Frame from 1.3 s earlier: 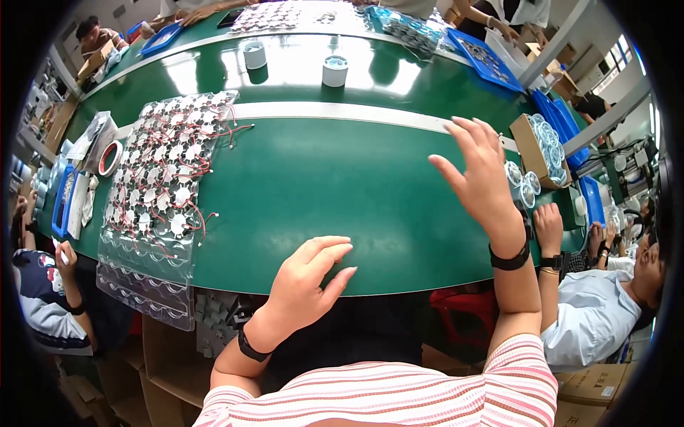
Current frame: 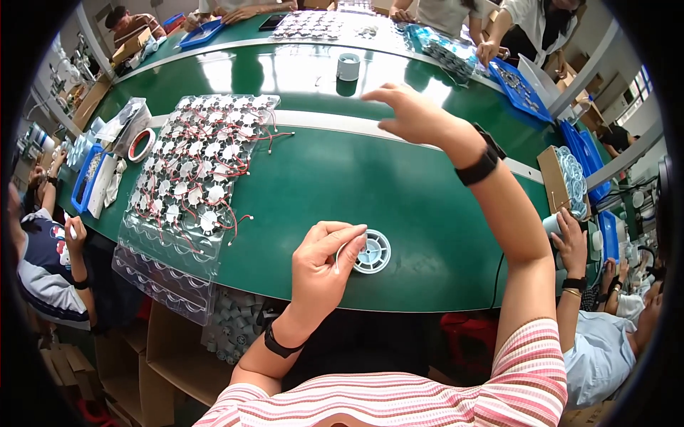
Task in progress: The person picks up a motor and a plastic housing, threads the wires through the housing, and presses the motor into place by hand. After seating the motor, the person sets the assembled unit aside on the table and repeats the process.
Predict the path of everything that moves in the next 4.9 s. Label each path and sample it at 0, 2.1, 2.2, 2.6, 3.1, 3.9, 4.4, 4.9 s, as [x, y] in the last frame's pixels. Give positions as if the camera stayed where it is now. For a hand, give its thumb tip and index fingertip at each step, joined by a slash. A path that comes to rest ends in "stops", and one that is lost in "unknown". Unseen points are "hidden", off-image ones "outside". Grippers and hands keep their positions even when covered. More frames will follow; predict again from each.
light blue plastic housing: [370, 251] [404, 297] [406, 298] [407, 294] [410, 289] stops
small round motor with red wires: [210, 221] [210, 221] [210, 221] [227, 237] [250, 256] [425, 290] [413, 290] [413, 291]
left hand: [364, 241]/[365, 224] [319, 274]/[313, 271] [299, 271]/[292, 268] [221, 222]/[221, 209] [228, 247]/[229, 240] [389, 281]/[393, 280] [382, 286]/[384, 280] [384, 290]/[385, 285]
right hand: [388, 130]/[365, 102] [396, 306]/[392, 275] [397, 307]/[392, 276] [394, 311]/[402, 269] [392, 306]/[412, 256] [419, 302]/[426, 281] [411, 307]/[416, 285] [406, 312]/[411, 287]

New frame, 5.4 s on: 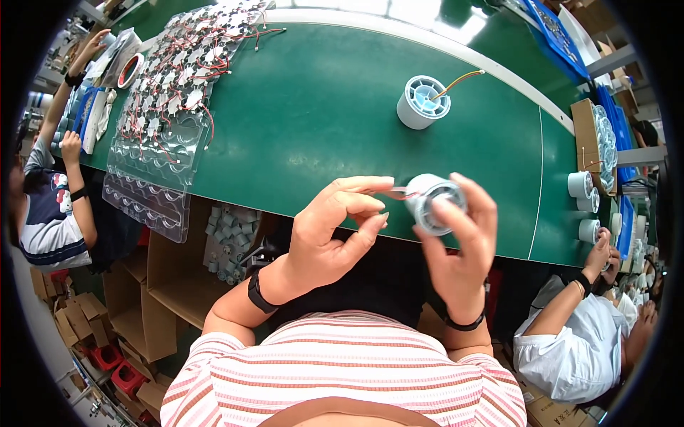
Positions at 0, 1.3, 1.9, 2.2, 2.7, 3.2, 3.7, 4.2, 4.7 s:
light blue plastic housing: [435, 203] [535, 163] stops
light blue plastic housing: [423, 101] [363, 202] [375, 216] [373, 219] [374, 223] [374, 226] [375, 232] [382, 218] [384, 213]
small round motor with red wires: [441, 208] [547, 163] stops
small round motor with red wires: hidden hidden hidden hidden hidden [173, 138] [369, 219] [394, 213] [390, 214]
left hand: [375, 219]/[377, 204] [366, 199]/[371, 166] [346, 178]/[349, 173] [336, 181]/[334, 169] [149, 142]/[151, 135] [161, 143]/[162, 138] [331, 207]/[340, 197] [360, 188]/[366, 182] [359, 204]/[355, 199]
right hand: [420, 224]/[438, 195] [346, 218]/[397, 128] [363, 227]/[365, 184] [371, 220]/[367, 188] [372, 216]/[370, 191] [370, 223]/[373, 186] [366, 251]/[381, 218] [398, 237]/[402, 210] [403, 234]/[397, 213]

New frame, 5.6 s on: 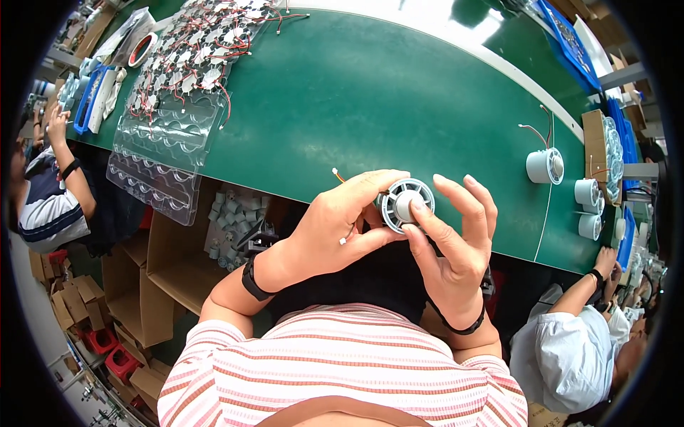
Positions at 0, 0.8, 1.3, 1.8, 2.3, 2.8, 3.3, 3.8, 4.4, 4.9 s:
light blue plastic housing: [407, 205] [412, 196] [523, 147] [566, 155] stops
light blue plastic housing: [126, 7] [126, 7] [126, 7] [126, 7] [126, 7] outside [411, 200] [415, 207] [422, 214] [423, 221]
small round motor with red wires: [408, 206] [410, 198] [521, 146] hidden hidden hidden [576, 156] stops
left hand: [394, 229]/[404, 173] [389, 218]/[406, 163] [361, 188]/[375, 161] [364, 199]/[372, 175] [385, 202]/[387, 181] [382, 200]/[386, 184] [401, 227]/[413, 177] [394, 201]/[405, 178] [393, 172]/[390, 174] [406, 176]/[397, 177]
right hand: [412, 229]/[415, 207] [385, 219]/[399, 172] [496, 159]/[521, 129] [531, 141]/[562, 118] outside [366, 13]/outside [402, 230]/[399, 169] [372, 221]/[442, 144] [383, 231]/[428, 157] [395, 222]/[416, 175]

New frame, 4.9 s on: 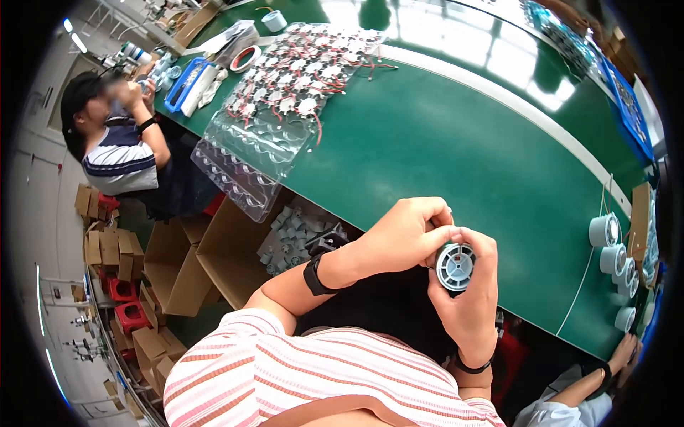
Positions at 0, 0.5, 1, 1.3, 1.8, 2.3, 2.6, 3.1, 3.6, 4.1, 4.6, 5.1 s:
light blue plastic housing: [455, 266] [442, 256] [462, 249] [463, 249] [458, 249] [462, 242] [462, 242] [462, 242] [464, 247] [469, 250] stops
small round motor with red wires: hidden hidden hidden hidden [228, 102] [281, 158] [425, 229] [473, 249] [473, 245] [471, 250] stops
left hand: [456, 230]/[448, 230] [247, 134]/[247, 132] [230, 110]/[233, 102] [231, 112]/[234, 104] [228, 107]/[229, 102] [274, 151]/[277, 147] [406, 216]/[409, 213] [443, 230]/[448, 231] [451, 221]/[454, 224] [452, 234]/[452, 231] [447, 242]/[448, 237] [445, 246]/[445, 238]
right hand: [437, 269]/[463, 230] [434, 268]/[458, 219] [457, 267]/[482, 222] [456, 265]/[481, 220] [452, 267]/[473, 220] [453, 260]/[487, 217] [414, 274]/[443, 250] [454, 277]/[476, 251] [463, 268]/[478, 244] [468, 277]/[477, 248] [468, 280]/[475, 254] [451, 276]/[470, 250]

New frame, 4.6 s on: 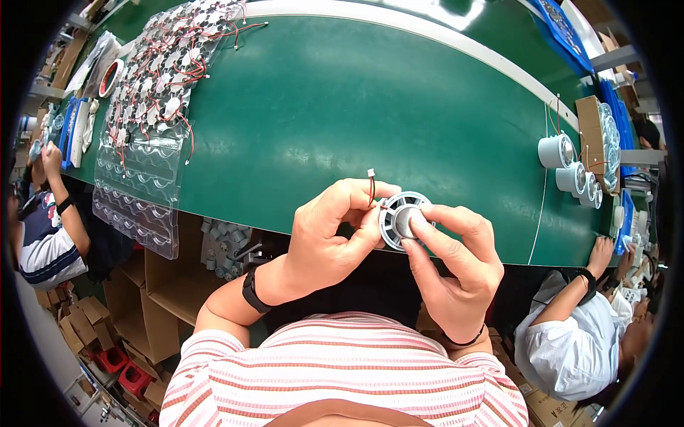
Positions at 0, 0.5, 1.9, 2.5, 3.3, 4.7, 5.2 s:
light blue plastic housing: [406, 220] [405, 222] [536, 170] stops
light blue plastic housing: hidden hidden outside [341, 16] [409, 192] [389, 220] [389, 224]
small round motor with red wires: [408, 221] [408, 222] hidden hidden [548, 170] stops
left hand: [376, 211]/[375, 206] [375, 216]/[372, 208] [362, 201]/[363, 172] [345, 185]/[342, 169] [355, 200]/[361, 184] [121, 167]/[119, 161] [121, 140]/[121, 131]
right hand: [414, 246]/[414, 221] [393, 247]/[406, 218] outside [345, 52]/[362, 2] [385, 214]/[431, 164] [378, 228]/[384, 191] [381, 227]/[384, 192]

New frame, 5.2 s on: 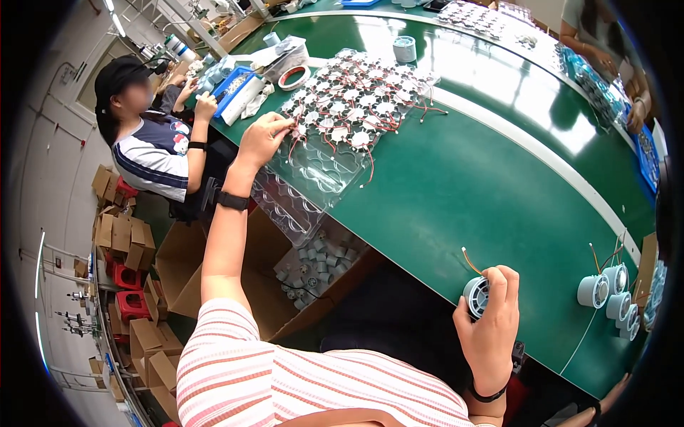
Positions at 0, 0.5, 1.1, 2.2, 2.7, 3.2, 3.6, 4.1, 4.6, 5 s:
light blue plastic housing: [479, 298] [478, 296] [478, 296] [489, 290] [489, 297] [491, 302] [494, 302] [491, 303] [492, 305] [489, 298]
small round motor with red wires: [292, 123] [291, 120] [289, 119] [481, 308] [494, 299] [494, 304] [495, 303] [493, 304] [493, 307] [485, 309]
left hand: [285, 132]/[288, 124] [288, 130]/[296, 116] [286, 129]/[290, 109] [460, 290]/[471, 267] [482, 275]/[486, 274] [474, 291]/[472, 286] [474, 300]/[480, 285] [472, 321]/[503, 282] [473, 321]/[503, 282] [475, 312]/[504, 278]
right hand: [470, 299]/[487, 271] [468, 299]/[486, 271] [469, 299]/[486, 270] [464, 324]/[485, 309] [484, 320]/[499, 298] [492, 322]/[501, 300] [494, 318]/[499, 298] [488, 320]/[500, 301] [488, 326]/[500, 307] [478, 331]/[500, 308]

